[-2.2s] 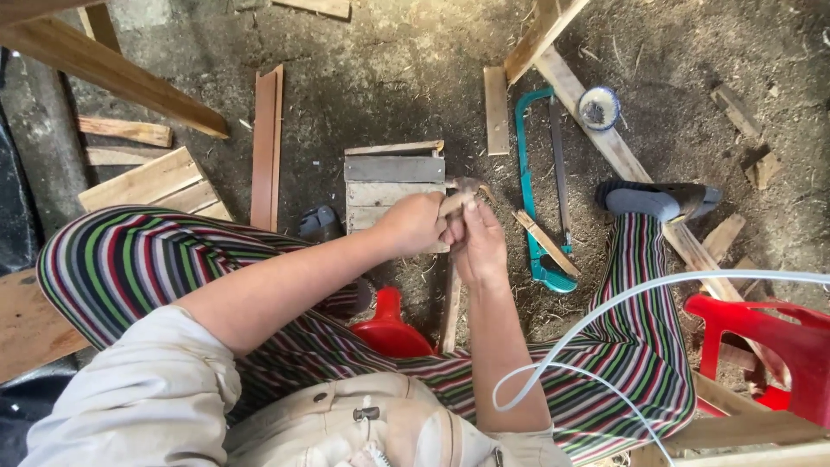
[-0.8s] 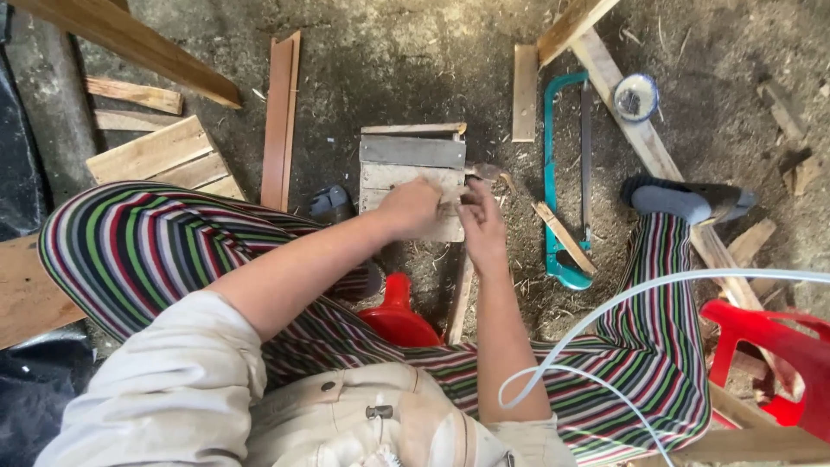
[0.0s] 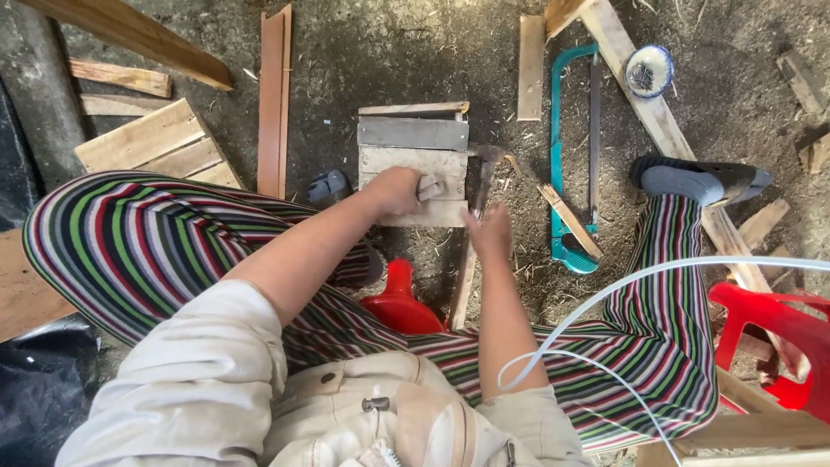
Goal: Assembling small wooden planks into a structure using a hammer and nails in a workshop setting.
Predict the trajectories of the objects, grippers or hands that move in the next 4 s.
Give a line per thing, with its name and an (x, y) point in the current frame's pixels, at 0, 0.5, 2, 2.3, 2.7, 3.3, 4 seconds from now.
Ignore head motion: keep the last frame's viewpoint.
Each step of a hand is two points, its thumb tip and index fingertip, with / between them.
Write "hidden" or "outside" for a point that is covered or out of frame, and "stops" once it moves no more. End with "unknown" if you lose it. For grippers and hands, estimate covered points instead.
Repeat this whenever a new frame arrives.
short thin wooden slat: (405, 192) (371, 189) (380, 165) (377, 163) (375, 163) (375, 167) (390, 133)
long-handled claw hammer: (471, 241) (471, 242) (498, 233) (514, 227) (503, 231) (486, 238) (488, 231)
left hand: (420, 214)/(418, 196) (399, 194)/(386, 185) (414, 171)/(407, 174) (409, 174)/(394, 169) (406, 170)/(398, 169) (401, 169)/(397, 171) (420, 121)/(406, 145)
right hand: (458, 210)/(487, 209) (463, 240)/(482, 229) (480, 237)/(494, 215) (496, 227)/(514, 209) (486, 230)/(505, 211) (472, 240)/(485, 219) (470, 235)/(483, 215)

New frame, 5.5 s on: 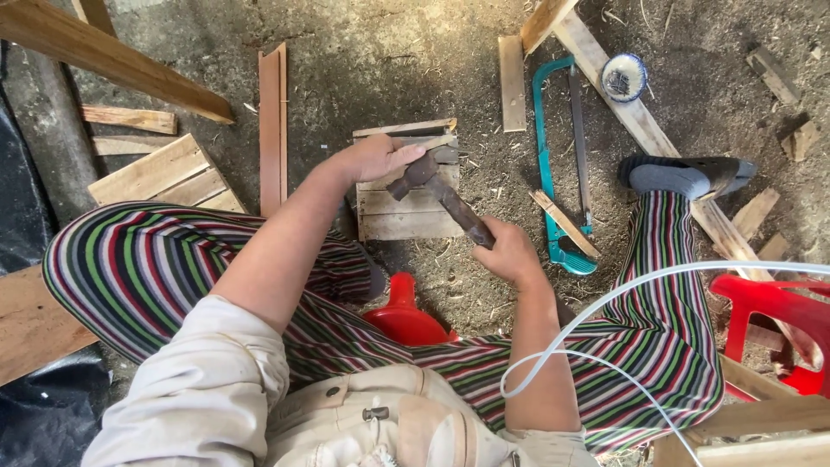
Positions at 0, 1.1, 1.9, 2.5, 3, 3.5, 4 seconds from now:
short thin wooden slat: (402, 154) (387, 163) (402, 177) (414, 177) (393, 145) (376, 92) (358, 144)
long-handled claw hammer: (489, 241) (449, 258) (456, 264) (467, 272) (478, 274) (482, 231) (473, 234)
left hand: (431, 145)/(410, 165) (402, 163)/(384, 172) (400, 185)/(398, 171) (419, 194)/(415, 166) (404, 143)/(399, 147) (374, 90)/(392, 79) (375, 151)/(366, 130)
right hand: (475, 257)/(477, 237) (421, 267)/(433, 256) (434, 274)/(439, 264) (440, 284)/(445, 275) (449, 283)/(452, 276) (462, 232)/(476, 217) (449, 235)/(465, 231)

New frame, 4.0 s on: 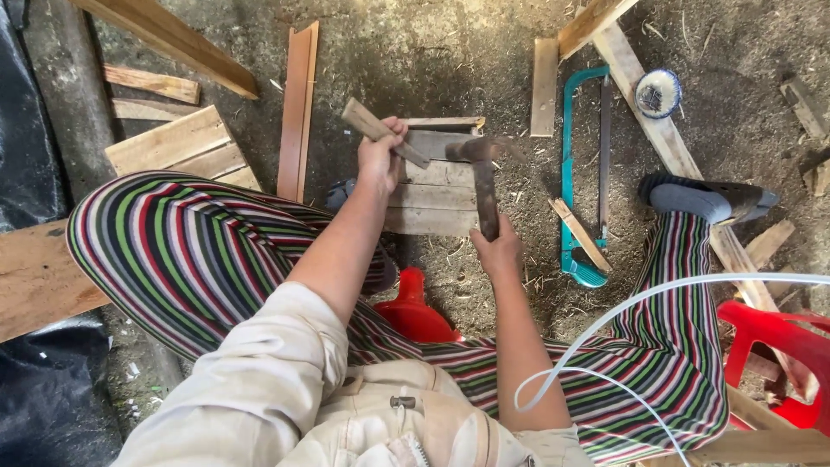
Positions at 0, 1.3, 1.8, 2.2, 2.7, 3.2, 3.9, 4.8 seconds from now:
short thin wooden slat: (385, 134) (400, 125) (399, 133) (397, 134) (400, 127) (398, 126) (399, 123) (413, 139)
long-handled claw hammer: (492, 236) (498, 227) (493, 218) (491, 205) (495, 194) (500, 196) (495, 199) (500, 215)
left hand: (402, 142)/(395, 119) (383, 123)/(373, 113) (386, 135)/(374, 131) (384, 136)/(373, 135) (384, 125)/(374, 125) (383, 123)/(372, 123) (382, 118)/(372, 118) (398, 137)/(386, 139)
right hand: (468, 235)/(483, 232) (475, 216)/(492, 210) (469, 207)/(488, 198) (470, 188)/(496, 158) (479, 174)/(506, 144) (473, 182)/(491, 151) (471, 190)/(489, 158) (482, 200)/(506, 176)

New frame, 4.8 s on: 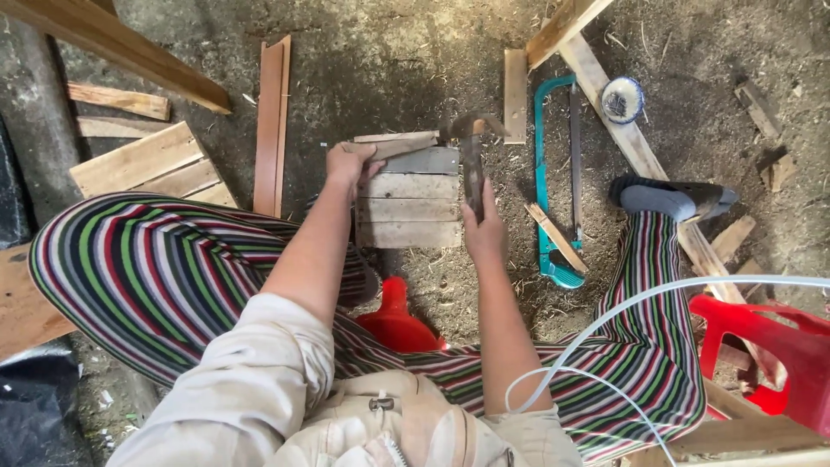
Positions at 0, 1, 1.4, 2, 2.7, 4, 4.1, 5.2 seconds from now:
short thin wooden slat: (390, 148) (391, 161) (392, 159) (390, 157) (389, 151) (401, 164) (400, 164) (424, 136)
long-handled claw hammer: (479, 221) (489, 195) (488, 193) (493, 199) (490, 209) (493, 229) (490, 230) (508, 236)
left hand: (375, 146)/(364, 149) (372, 163)/(355, 175) (374, 165)/(356, 170) (368, 161)/(354, 163) (364, 156)/(354, 161) (387, 184)/(386, 160) (387, 182)/(387, 159) (398, 153)/(395, 146)
right hand: (460, 206)/(482, 182) (470, 182)/(495, 151) (470, 182)/(489, 148) (475, 186)/(496, 153) (475, 194)/(501, 166) (476, 214)/(496, 193) (473, 214)/(493, 194) (488, 235)/(494, 217)

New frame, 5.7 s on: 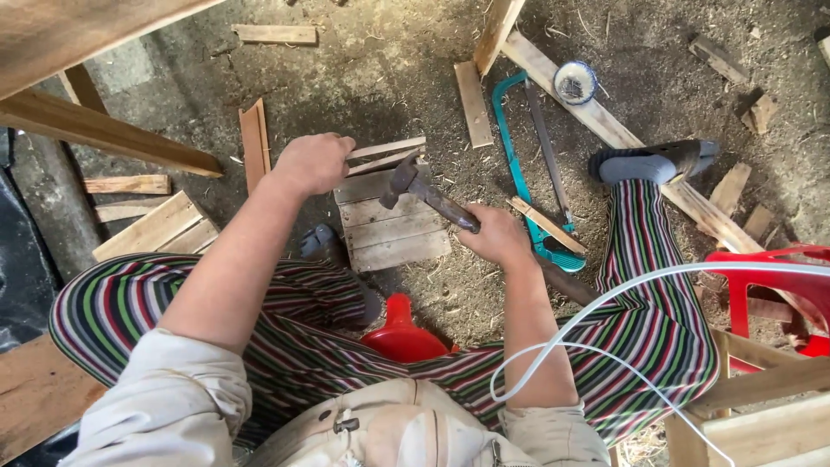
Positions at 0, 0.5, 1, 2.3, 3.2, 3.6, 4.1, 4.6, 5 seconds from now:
short thin wooden slat: (371, 150) (368, 157) (384, 163) (368, 248) (380, 257) (391, 267) (392, 265) (389, 221) (377, 233)
long-handled claw hammer: (486, 233) (483, 236) (479, 235) (460, 268) (483, 264) (483, 265) (482, 264) (487, 255) (477, 271)
left hand: (342, 168)/(341, 160) (342, 166)/(332, 169) (385, 172)/(381, 188) (376, 243)/(374, 257) (389, 266)/(385, 284) (398, 283)/(395, 289) (400, 285)/(399, 286) (389, 230)/(378, 229) (360, 232)/(361, 261)
right hand: (459, 238)/(464, 219) (455, 243)/(456, 224) (451, 244)/(462, 222) (432, 267)/(445, 267) (445, 270)/(463, 262) (449, 269)/(464, 261) (448, 268)/(463, 260) (461, 268)/(465, 248) (444, 284)/(456, 281)

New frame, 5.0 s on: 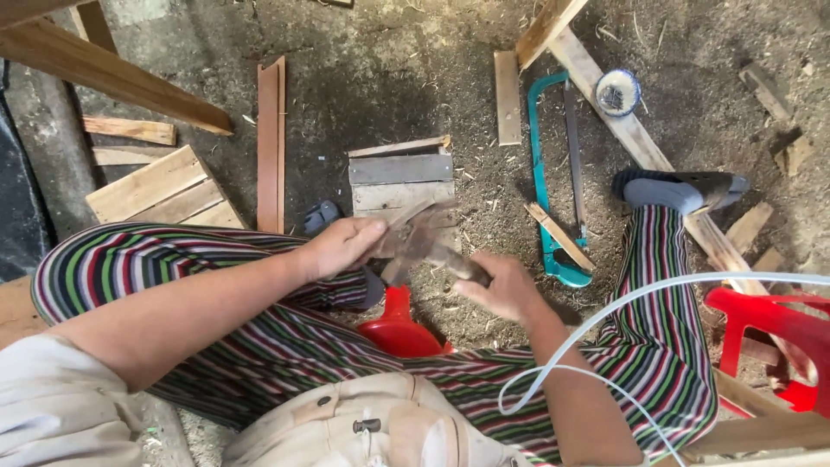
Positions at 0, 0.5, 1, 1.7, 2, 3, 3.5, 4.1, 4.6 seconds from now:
short thin wooden slat: (393, 223) (377, 239) (335, 214) (316, 170) stops
long-handled claw hammer: (492, 280) (476, 284) (452, 269) (461, 278) (460, 276) (473, 283) (487, 315) stops
left hand: (378, 224)/(374, 252) (367, 233)/(357, 280) (323, 197)/(342, 226) (313, 180)/(304, 179) (356, 180)/(357, 175) (399, 209)/(397, 205) (412, 187)/(408, 186) (416, 191)/(407, 186) (416, 192)/(411, 188)
right hand: (456, 289)/(468, 286) (442, 287)/(455, 284) (425, 261)/(439, 260) (428, 280)/(444, 272) (429, 277)/(445, 270) (441, 289)/(451, 280) (441, 323)/(457, 310) stops

